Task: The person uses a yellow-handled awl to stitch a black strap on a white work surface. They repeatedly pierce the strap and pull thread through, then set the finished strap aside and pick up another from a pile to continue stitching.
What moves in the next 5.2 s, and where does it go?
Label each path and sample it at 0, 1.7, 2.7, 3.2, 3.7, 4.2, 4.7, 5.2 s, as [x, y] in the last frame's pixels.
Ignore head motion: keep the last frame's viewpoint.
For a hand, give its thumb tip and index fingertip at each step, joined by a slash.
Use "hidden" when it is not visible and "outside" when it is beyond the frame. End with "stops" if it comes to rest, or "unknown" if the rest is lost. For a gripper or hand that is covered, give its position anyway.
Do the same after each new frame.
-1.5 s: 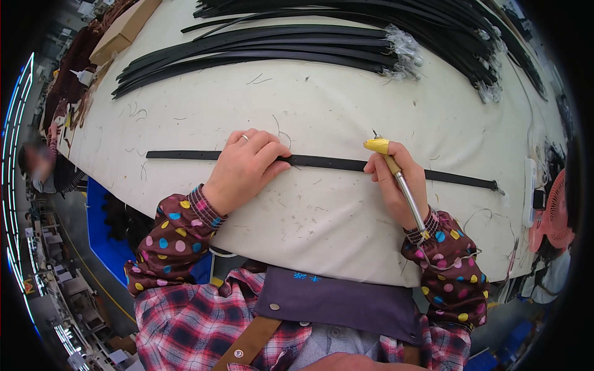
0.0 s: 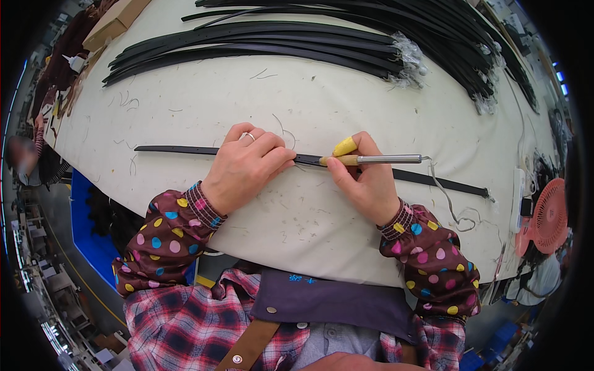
yellow-handled awl tool with metal barrel: [369, 160] [379, 160] [376, 158] [439, 165] [492, 205] [456, 205] [443, 206] [455, 199]
black strap with metal clasp: [311, 160] [313, 163] [314, 162] [317, 157] [370, 165] [296, 141] [326, 149] [309, 143]
left hand: [286, 163]/[287, 157] [283, 167]/[292, 158] [273, 167]/[297, 160] [272, 169]/[290, 157] [349, 176]/[355, 161] [242, 139]/[244, 123] [325, 159]/[328, 145] [390, 181]/[402, 166]
right hand: [326, 162]/[339, 157] [332, 161]/[346, 156] [336, 159]/[348, 155] [404, 153]/[411, 147] [489, 186]/[495, 178] [439, 198]/[451, 180] [427, 195]/[437, 183] [441, 177]/[443, 165]

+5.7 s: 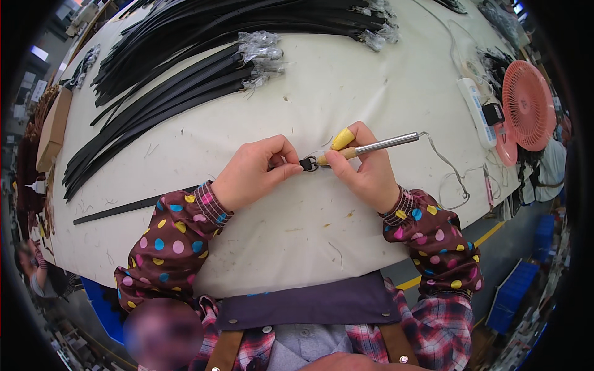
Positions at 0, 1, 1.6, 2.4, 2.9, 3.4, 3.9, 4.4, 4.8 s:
yellow-handled awl tool with metal barrel: [366, 148] [365, 146] [353, 149] [353, 149] [352, 149] [353, 149] [353, 149] [372, 141] [359, 153]
left hand: [296, 169]/[289, 163] [301, 159]/[292, 156] [294, 150]/[286, 153] [295, 151]/[286, 154] unknown
right hand: [325, 155]/[334, 149] [323, 150]/[337, 147] [313, 155]/[327, 150] [312, 155]/[327, 151] [311, 155]/[327, 150] [312, 154]/[327, 150] [314, 154]/[328, 149] [331, 142]/[344, 142] [317, 160]/[331, 154]

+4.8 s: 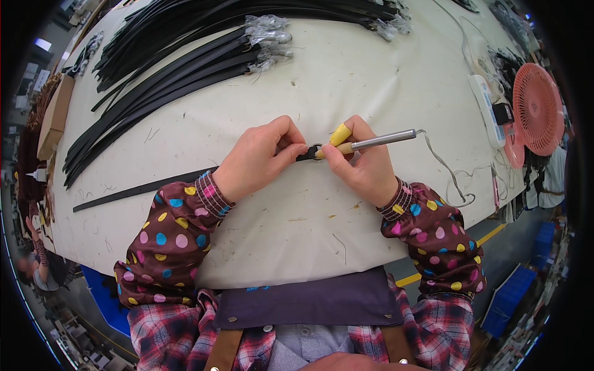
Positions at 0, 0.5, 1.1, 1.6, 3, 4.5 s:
yellow-handled awl tool with metal barrel: [366, 144] [362, 144] [362, 144] [371, 151] [345, 158] [381, 158]
black strap with metal clasp: [197, 175] [197, 175] [197, 175] [202, 175] [193, 173] [218, 185]
right hand: [322, 149]/[337, 143] [321, 151]/[334, 144] [321, 152]/[335, 144] [331, 144]/[335, 134] [324, 153]/[326, 145] [360, 144]/[352, 136]

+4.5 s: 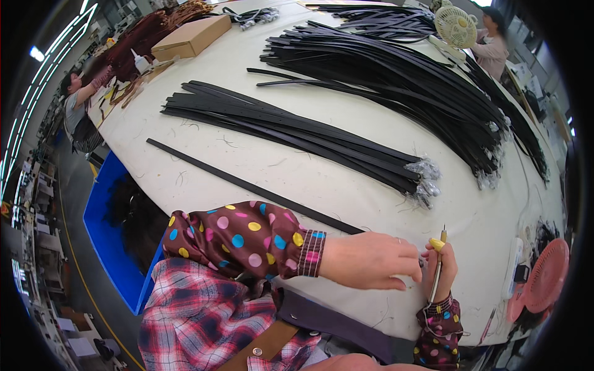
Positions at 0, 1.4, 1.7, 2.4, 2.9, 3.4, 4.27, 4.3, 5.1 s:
yellow-handled awl tool with metal barrel: [438, 267] [447, 238] [446, 238] [443, 239] [429, 238] [443, 226] [428, 245] [428, 245] [435, 245]
black strap with metal clasp: hidden hidden hidden hidden [319, 182] [318, 192] [327, 195] [327, 195] [317, 197]
black strap with metal clasp: hidden hidden hidden hidden [340, 157] [357, 161] stops
left hand: [396, 291]/[412, 279] [389, 179]/[394, 164] [379, 182]/[380, 171] [386, 173]/[386, 166] [378, 208]/[380, 205] [378, 215]/[379, 210] [383, 236]/[392, 221] [385, 237]/[394, 222] [392, 227]/[387, 222]
right hand: [431, 251]/[431, 244] [439, 225]/[446, 213] [436, 226]/[445, 218] [433, 228]/[443, 217] [418, 231]/[426, 221] [432, 215]/[441, 207] [415, 240]/[425, 225] [414, 239]/[424, 225] [408, 238]/[416, 235]

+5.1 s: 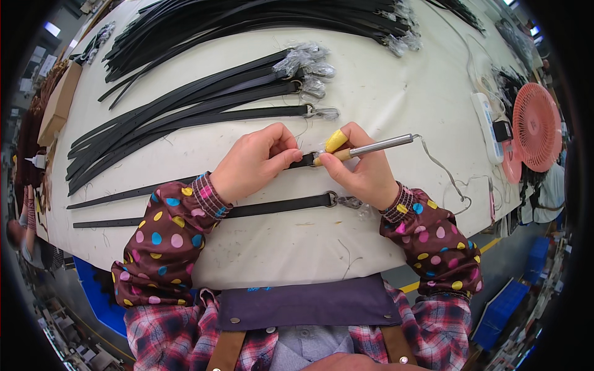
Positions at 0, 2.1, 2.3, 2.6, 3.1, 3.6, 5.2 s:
yellow-handled awl tool with metal barrel: [362, 149] [354, 147] [354, 147] [356, 147] [375, 147] [360, 148] [370, 140]
right hand: [321, 159]/[330, 151] [313, 154]/[327, 145] [313, 154]/[327, 145] [315, 154]/[328, 146] [328, 147]/[341, 140] [318, 155]/[328, 146] [328, 142]/[340, 138]

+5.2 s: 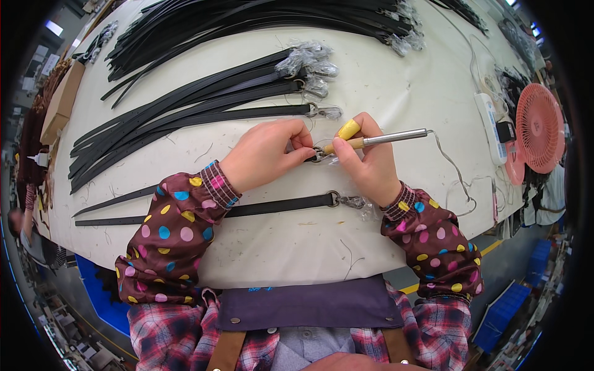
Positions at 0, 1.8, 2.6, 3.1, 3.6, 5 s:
yellow-handled awl tool with metal barrel: [373, 140] hidden [353, 171] [358, 164] [367, 156] [348, 144]
black strap with metal clasp: [193, 178] [193, 178] [199, 182] [195, 178] [198, 178] [218, 197]
black strap with metal clasp: [206, 118] [206, 118] [206, 118] [206, 118] [206, 118] [190, 144]
left hand: [309, 151]/[305, 139] [300, 137]/[292, 139] [299, 155]/[295, 139] [304, 151]/[296, 145] [295, 158]/[301, 150] [265, 147]/[260, 135]

